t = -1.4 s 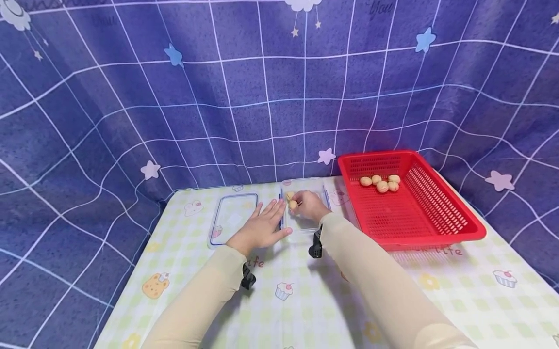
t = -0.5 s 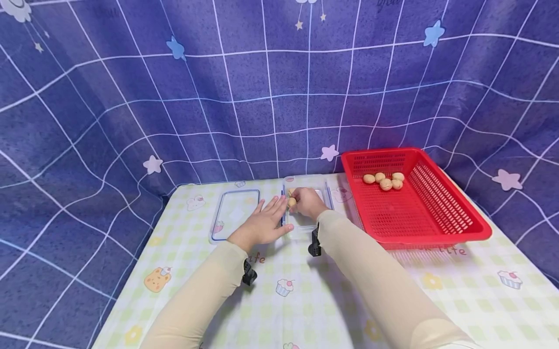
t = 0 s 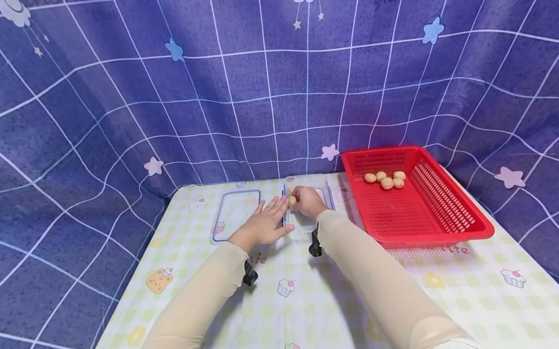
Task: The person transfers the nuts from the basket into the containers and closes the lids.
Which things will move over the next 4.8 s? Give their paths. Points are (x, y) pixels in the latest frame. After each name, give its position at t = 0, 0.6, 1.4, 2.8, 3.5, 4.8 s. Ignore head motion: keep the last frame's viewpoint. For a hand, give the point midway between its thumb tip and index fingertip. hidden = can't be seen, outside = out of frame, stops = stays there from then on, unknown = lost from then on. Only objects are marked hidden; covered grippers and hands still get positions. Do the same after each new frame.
right hand: (286, 203) (289, 200) (325, 153) (360, 159) (359, 165) (357, 179)

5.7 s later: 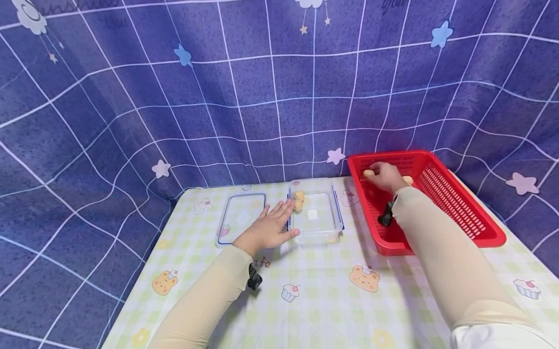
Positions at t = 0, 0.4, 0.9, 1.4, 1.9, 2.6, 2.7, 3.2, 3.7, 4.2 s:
tan walnut: (369, 174) (369, 166) (367, 161) (359, 156) (349, 158) (335, 162) (333, 162) (325, 166) (319, 167) (311, 171)
right hand: (362, 172) (362, 167) (361, 161) (352, 157) (343, 159) (329, 162) (327, 162) (318, 166) (312, 167) (306, 172)

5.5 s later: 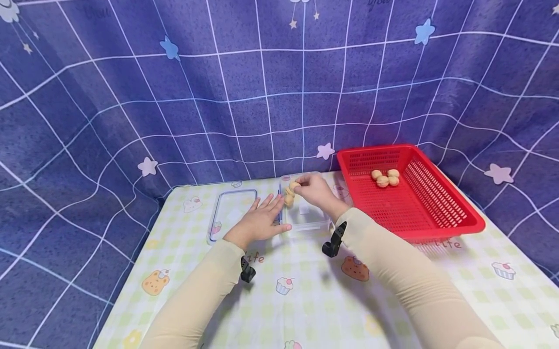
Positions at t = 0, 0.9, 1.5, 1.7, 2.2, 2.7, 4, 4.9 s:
tan walnut: (293, 186) (293, 200) (292, 206) (291, 207) stops
right hand: (289, 185) (288, 200) (287, 207) (286, 208) (284, 212) (285, 211) (320, 159) (358, 152)

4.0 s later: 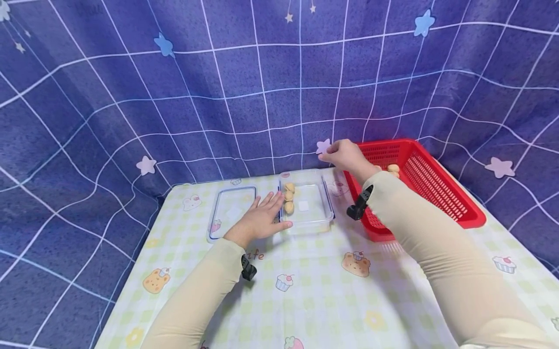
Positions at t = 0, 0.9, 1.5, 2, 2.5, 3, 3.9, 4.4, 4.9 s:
tan walnut: (395, 174) (395, 174) (395, 174) (395, 174) (392, 174) (392, 172) (390, 156) (385, 151) (374, 147)
right hand: (318, 155) (357, 148) (376, 156) (387, 165) (387, 176) (388, 173) (385, 156) (379, 151) (369, 147)

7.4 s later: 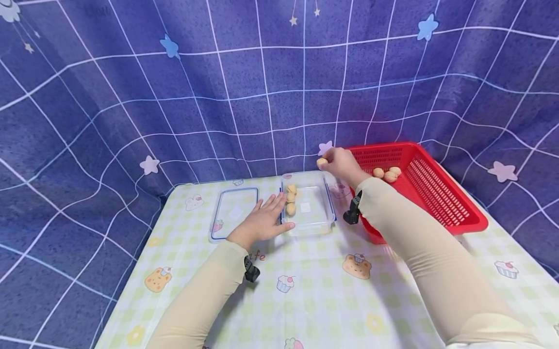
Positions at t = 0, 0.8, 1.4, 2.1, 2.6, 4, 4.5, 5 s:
tan walnut: (322, 162) (308, 175) (302, 185) (298, 196) (298, 200) stops
right hand: (316, 163) (302, 175) (296, 185) (293, 197) (294, 202) (293, 185) (284, 186) (288, 188)

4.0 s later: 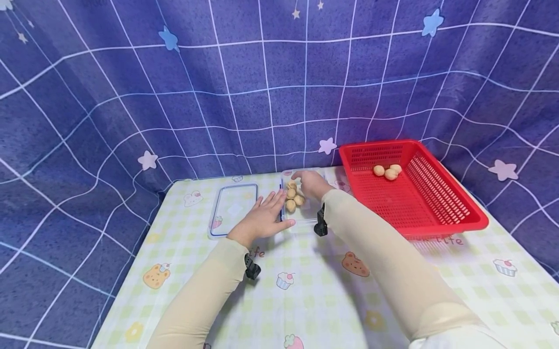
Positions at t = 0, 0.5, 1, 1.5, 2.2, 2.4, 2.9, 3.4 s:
right hand: (293, 182) (284, 183) (288, 185) (292, 187) (292, 187) (292, 182) (307, 156) (341, 144)

